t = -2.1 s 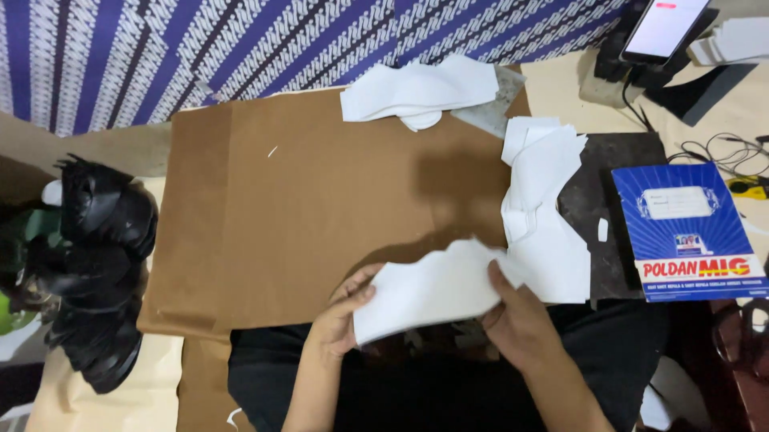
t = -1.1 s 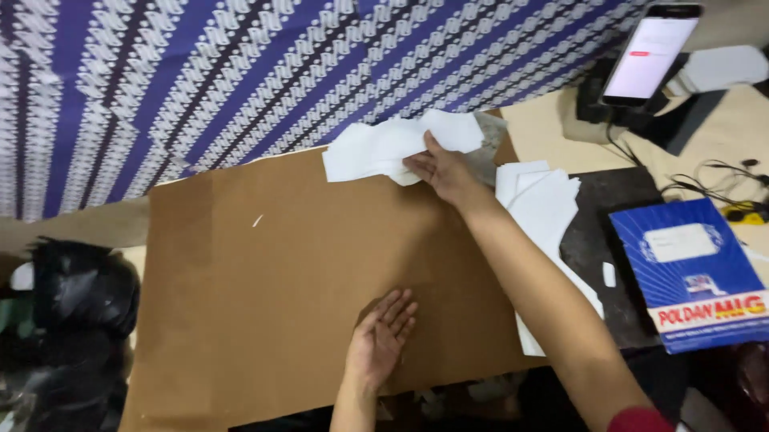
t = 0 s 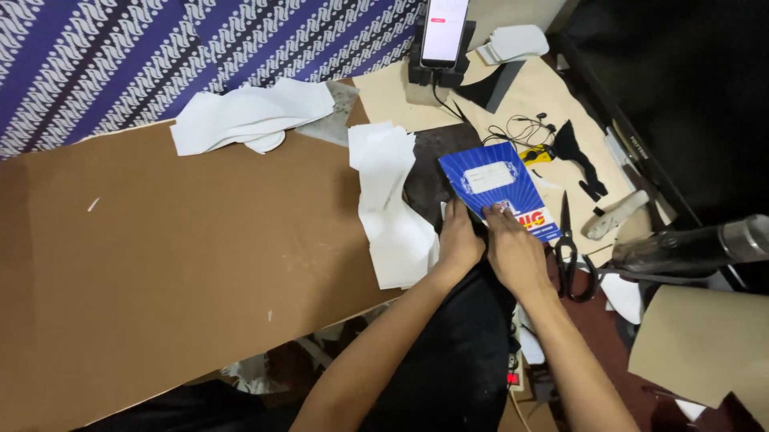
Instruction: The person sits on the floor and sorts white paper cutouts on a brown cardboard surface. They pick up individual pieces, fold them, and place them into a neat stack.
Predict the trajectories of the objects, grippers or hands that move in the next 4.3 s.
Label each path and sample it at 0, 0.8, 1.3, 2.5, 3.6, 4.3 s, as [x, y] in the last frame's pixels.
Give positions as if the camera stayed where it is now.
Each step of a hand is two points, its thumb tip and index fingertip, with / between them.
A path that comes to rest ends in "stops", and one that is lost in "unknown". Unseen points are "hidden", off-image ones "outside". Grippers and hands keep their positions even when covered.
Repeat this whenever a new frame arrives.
blue and yellow printed booklet: [499, 192] [675, 109] [549, 174] stops
white bow-tie-shaped cutout: [390, 204] [390, 204] [390, 204] [395, 205] [393, 209] [364, 203]
left hand: [477, 233]/[464, 193] [495, 222]/[463, 174] [377, 177]/[360, 175] [393, 158]/[367, 164] [398, 189]/[367, 187] [354, 213]/[333, 226]
right hand: [493, 230]/[484, 213] [699, 163]/[700, 154] [591, 187]/[618, 182] [448, 193]/[440, 190] [481, 224]/[502, 208] [497, 214]/[503, 215]

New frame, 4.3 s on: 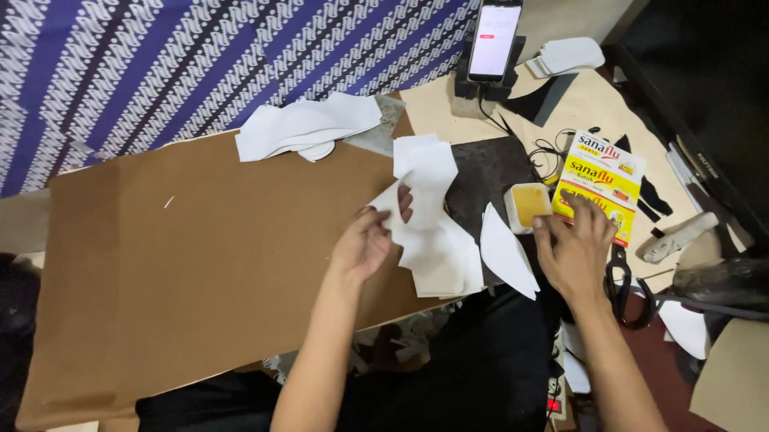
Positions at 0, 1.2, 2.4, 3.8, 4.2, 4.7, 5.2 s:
white bow-tie-shaped cutout: [402, 204] [319, 351] [311, 348] [322, 337] [337, 381] [333, 372] [328, 403]
left hand: [392, 213]/[372, 225] [319, 372]/[343, 328] [303, 358]/[314, 308] [322, 359]/[333, 346] [330, 385]/[347, 359] [324, 374]/[348, 357] [325, 387]/[343, 377]
right hand: [537, 223]/[544, 224] [396, 382]/[377, 346] [386, 418]/[351, 396] [354, 413]/[339, 391] [359, 403]/[352, 361] [345, 413]/[334, 389] [361, 390]/[338, 367]

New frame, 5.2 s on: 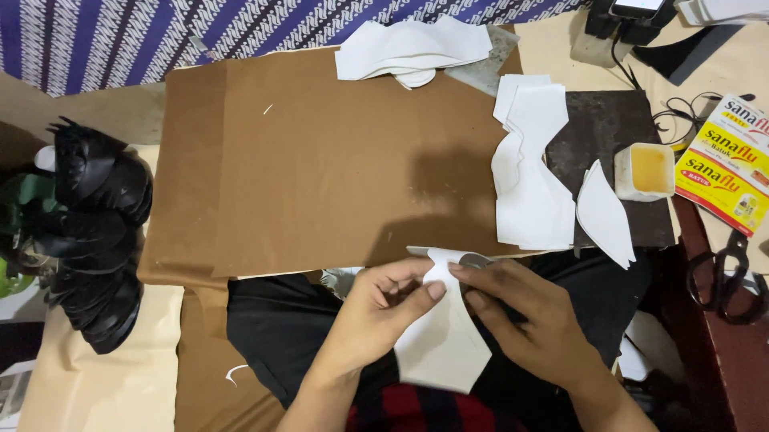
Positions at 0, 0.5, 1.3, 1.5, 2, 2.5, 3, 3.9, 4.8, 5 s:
white bow-tie-shaped cutout: [442, 300] [437, 304] [424, 297] [421, 284] [396, 219] [383, 127] [368, 115] [353, 116] stops
white bow-tie-shaped cutout: [533, 164] [533, 164] [533, 164] [533, 164] [533, 164] [533, 164] [533, 164] [533, 164] [530, 158] [508, 141]
left hand: [443, 285]/[460, 280] [432, 269]/[445, 256] [416, 249]/[422, 232] [403, 240]/[398, 221] [359, 208]/[347, 184] [328, 133]/[321, 137] [319, 127]/[303, 133] [321, 136]/[295, 128] [526, 133]/[518, 145] [506, 142]/[507, 140]
right hand: [473, 297]/[454, 271] [468, 307]/[454, 290] [469, 318]/[478, 335] [479, 315]/[499, 336] [439, 253]/[473, 199] [437, 128]/[470, 87] [423, 112]/[450, 82] [486, 157]/[511, 138] [671, 174]/[670, 171] [663, 194]/[664, 187]

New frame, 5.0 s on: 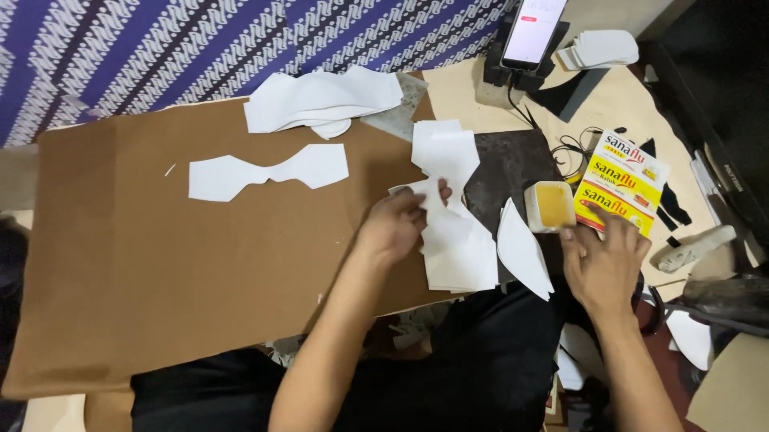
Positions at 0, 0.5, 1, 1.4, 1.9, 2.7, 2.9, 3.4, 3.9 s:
white bow-tie-shaped cutout: [427, 196] [333, 253] [339, 323] [329, 360] [323, 366] [325, 364] [320, 349] [332, 346] [327, 342]
left hand: [425, 197]/[425, 195] [356, 289]/[356, 281] [341, 346]/[351, 324] [335, 391]/[344, 407] [329, 395]/[329, 406] [327, 403]/[350, 351] [320, 379]/[330, 325] [342, 387]/[345, 359] [338, 393]/[345, 373]
right hand: [569, 234]/[570, 227] [565, 234]/[577, 230] [439, 362]/[431, 331] [407, 393]/[387, 356] [404, 384]/[383, 360] [421, 404]/[386, 376] outside/[391, 429] [384, 408]/[384, 346] [400, 414]/[372, 370]

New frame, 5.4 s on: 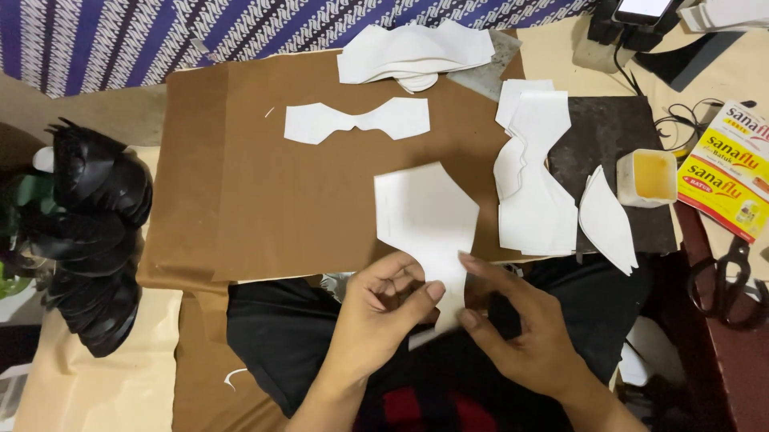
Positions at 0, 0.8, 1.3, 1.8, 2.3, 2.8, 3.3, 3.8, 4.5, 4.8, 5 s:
white bow-tie-shaped cutout: [435, 246] [446, 284] [441, 286] [431, 306] [418, 307] [399, 251] [367, 203] [361, 133] [363, 129] [361, 127] [361, 148]
left hand: [442, 285]/[425, 292] [446, 298]/[456, 293] [438, 284]/[455, 271] [422, 264]/[434, 259] [408, 254]/[418, 242] [367, 233]/[353, 215] [291, 193]/[288, 194] [297, 142]/[289, 150] [302, 144]/[299, 146] [292, 132]/[293, 138] [290, 159]/[285, 166]
right hand: [463, 312]/[463, 260] [462, 319]/[455, 285] [468, 305]/[448, 287] [472, 309]/[453, 304] [471, 331]/[468, 335] [454, 286]/[499, 220] [449, 204]/[484, 150] [419, 116]/[450, 92] [418, 108]/[445, 82] [419, 102]/[446, 79] [413, 118]/[442, 94]

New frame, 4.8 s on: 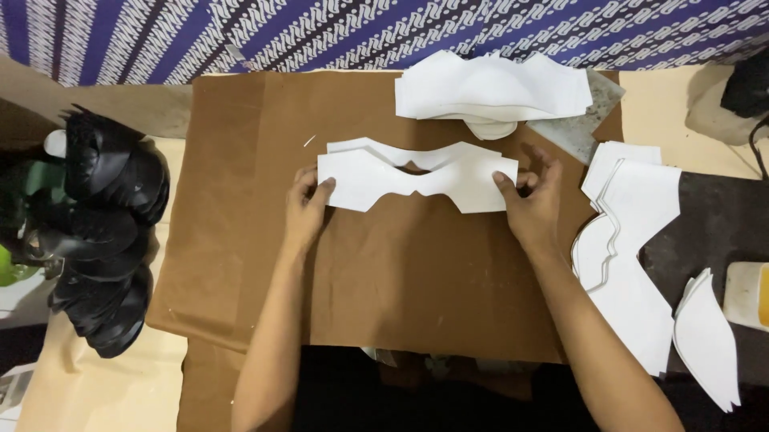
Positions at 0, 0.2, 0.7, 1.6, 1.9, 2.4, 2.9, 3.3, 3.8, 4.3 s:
white bow-tie-shaped cutout: [416, 184] [412, 206] [411, 239] [410, 240] [409, 240] [412, 180] stops
left hand: [334, 180]/[334, 185] [327, 207]/[320, 214] [341, 171]/[321, 171] [335, 230]/[308, 225] [343, 237]/[328, 238] [341, 180]/[329, 187] [340, 180]/[329, 188] [329, 184]/[296, 180] [582, 288]/[569, 281] [631, 232]/[598, 223]
right hand: [496, 173]/[534, 147] [486, 192]/[525, 165] [485, 183]/[535, 157] [485, 231]/[529, 193] [480, 240]/[521, 205] [486, 178]/[520, 160] [482, 179]/[516, 160] [505, 189]/[546, 177] [702, 314]/[745, 309] outside

